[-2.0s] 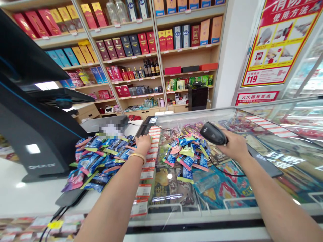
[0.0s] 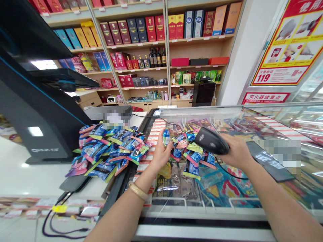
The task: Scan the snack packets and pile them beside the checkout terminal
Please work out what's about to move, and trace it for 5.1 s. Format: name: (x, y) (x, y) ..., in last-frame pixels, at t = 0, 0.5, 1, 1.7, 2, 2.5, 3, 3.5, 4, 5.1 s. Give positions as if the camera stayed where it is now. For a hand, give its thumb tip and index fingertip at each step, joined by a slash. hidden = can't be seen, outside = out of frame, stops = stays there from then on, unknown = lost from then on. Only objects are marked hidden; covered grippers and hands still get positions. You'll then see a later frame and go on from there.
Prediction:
black handheld barcode scanner: (212, 141) (224, 132) (225, 132) (224, 133) (219, 136) (201, 151) (198, 153) (199, 150) (210, 133) hidden
blue snack packet with green ends: (166, 137) (180, 137) hidden hidden hidden hidden hidden hidden hidden hidden
blue snack packet with green and pink ends: hidden hidden hidden (136, 139) (154, 138) (163, 142) (164, 143) (165, 141) (175, 128) hidden
left hand: (170, 140)/(165, 128) (181, 140)/(178, 133) (156, 136)/(154, 126) (137, 141)/(132, 131) (154, 142)/(152, 130) (165, 146)/(162, 133) (167, 148)/(163, 133) (167, 146)/(164, 133) (179, 130)/(175, 123) (70, 164)/(65, 156)
right hand: (213, 149)/(211, 141) (225, 140)/(226, 135) (226, 139)/(226, 133) (223, 140)/(225, 134) (219, 143)/(220, 140) (203, 159)/(200, 150) (202, 159)/(198, 152) (201, 158)/(199, 150) (211, 143)/(211, 134) unknown

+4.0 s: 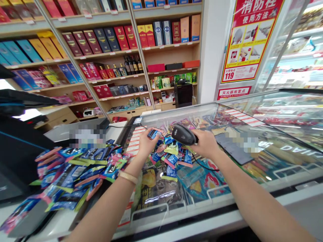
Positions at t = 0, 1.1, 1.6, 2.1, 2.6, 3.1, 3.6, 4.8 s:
black handheld barcode scanner: (184, 134) hidden hidden hidden (181, 148) (178, 152) (191, 136) (192, 136)
blue and pink snack packet: (20, 214) hidden (22, 212) (39, 177) (138, 147) (144, 148) (150, 154) hidden
left hand: (157, 136)/(153, 130) (23, 204)/(17, 196) (29, 214)/(32, 210) (66, 169)/(76, 167) (144, 144)/(145, 143) (154, 152)/(150, 138) (154, 157)/(153, 145) (124, 145)/(124, 139)

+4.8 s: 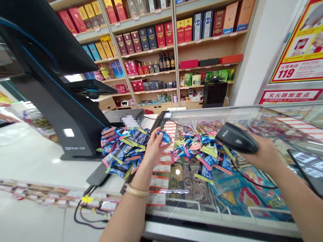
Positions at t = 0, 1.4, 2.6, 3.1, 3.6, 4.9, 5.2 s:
black handheld barcode scanner: (237, 138) (220, 155) (237, 136) (235, 138) (235, 139) (229, 144) (242, 132)
blue snack packet with green and pink ends: (165, 137) (179, 147) hidden hidden hidden hidden hidden
blue snack packet with pink ends: hidden (153, 145) (153, 145) (157, 140) (160, 136) (179, 140) (201, 145)
left hand: (163, 133)/(161, 128) (179, 144)/(184, 139) (179, 147)/(177, 136) (162, 145)/(160, 143) (161, 137)/(159, 134) (179, 144)/(180, 132) (198, 153)/(197, 136)
right hand: (235, 147)/(237, 145) (222, 161)/(219, 156) (237, 143)/(237, 136) (236, 145)/(237, 141) (237, 145)/(237, 143) (226, 153)/(226, 147) (239, 141)/(243, 138)

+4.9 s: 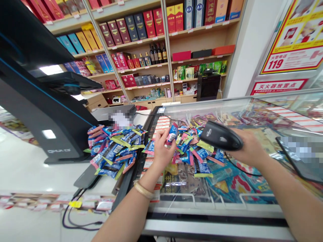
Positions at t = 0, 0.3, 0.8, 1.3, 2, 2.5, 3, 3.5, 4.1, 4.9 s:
black handheld barcode scanner: (221, 136) (234, 123) (229, 126) (227, 128) (228, 132) (213, 145) (214, 144) (229, 126) (229, 126) (225, 131)
blue snack packet with pink ends: (172, 135) (194, 138) (190, 139) (190, 139) (190, 139) (190, 139) (190, 139) (190, 139) hidden hidden
blue snack packet with green and pink ends: (150, 147) (150, 147) (150, 147) (157, 143) (167, 137) (174, 138) (173, 139) (206, 169) (218, 174) (218, 174)
left hand: (172, 140)/(172, 127) (191, 147)/(190, 129) (184, 145)/(182, 128) (157, 147)/(152, 139) (169, 140)/(167, 128) (174, 141)/(171, 128) (175, 141)/(171, 128) (208, 172)/(211, 160) (210, 176)/(214, 156) (124, 135)/(126, 133)
right hand: (219, 145)/(218, 139) (231, 133)/(235, 129) (229, 135)/(231, 129) (228, 136)/(229, 133) (226, 140)/(224, 133) (216, 154)/(215, 150) (215, 152)/(214, 146) (229, 135)/(230, 130) (229, 135)/(230, 130) (227, 139)/(227, 135)

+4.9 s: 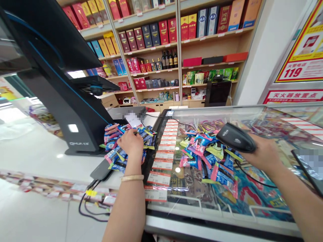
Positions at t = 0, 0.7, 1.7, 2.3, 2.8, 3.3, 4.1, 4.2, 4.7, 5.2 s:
black handheld barcode scanner: (236, 138) (228, 147) (242, 131) (239, 134) (238, 135) (238, 134) (219, 151) (219, 152) (234, 139) (240, 133)
blue snack packet: hidden (177, 130) (211, 151) (202, 143) (202, 143) (202, 143) hidden hidden hidden hidden
dark blue snack packet with green ends: hidden hidden hidden hidden hidden (163, 129) (184, 137) (185, 138) (185, 136) hidden
left hand: (137, 134)/(138, 132) (174, 133)/(169, 136) (204, 162)/(209, 164) (193, 153)/(199, 146) (152, 140)/(148, 136) (163, 134)/(160, 125) (180, 143)/(183, 133) (182, 144)/(185, 133) (184, 140)/(183, 131) (197, 129)/(197, 128)
right hand: (237, 146)/(238, 142) (226, 156)/(224, 147) (241, 140)/(241, 134) (238, 143)/(239, 137) (237, 144)/(238, 138) (237, 144)/(239, 140) (222, 159)/(216, 152) (221, 159)/(215, 152) (234, 147)/(233, 140) (240, 140)/(242, 134)

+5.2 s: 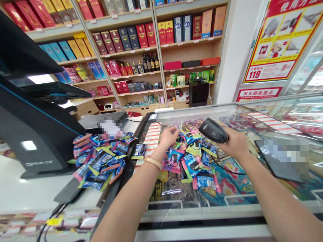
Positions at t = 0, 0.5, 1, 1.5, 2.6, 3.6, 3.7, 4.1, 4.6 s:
black handheld barcode scanner: (213, 131) (215, 130) (213, 132) (208, 139) (194, 152) (216, 130) (216, 130) (216, 131) (210, 137)
dark blue snack packet with green ends: (139, 151) (143, 146) (147, 142) (155, 139) (164, 141) (178, 133) (173, 133) hidden hidden
left hand: (177, 131)/(178, 130) (148, 145)/(143, 139) (150, 145)/(147, 136) (161, 141)/(156, 132) (168, 144)/(163, 135) (182, 133)/(179, 129) (178, 132)/(176, 127) (140, 132)/(139, 126) (108, 143)/(103, 137)
right hand: (214, 138)/(215, 132) (215, 139)/(215, 131) (213, 139)/(215, 135) (207, 146)/(206, 139) (196, 160)/(192, 152) (219, 138)/(219, 133) (219, 138)/(218, 132) (217, 139)/(218, 135) (210, 145)/(211, 140)

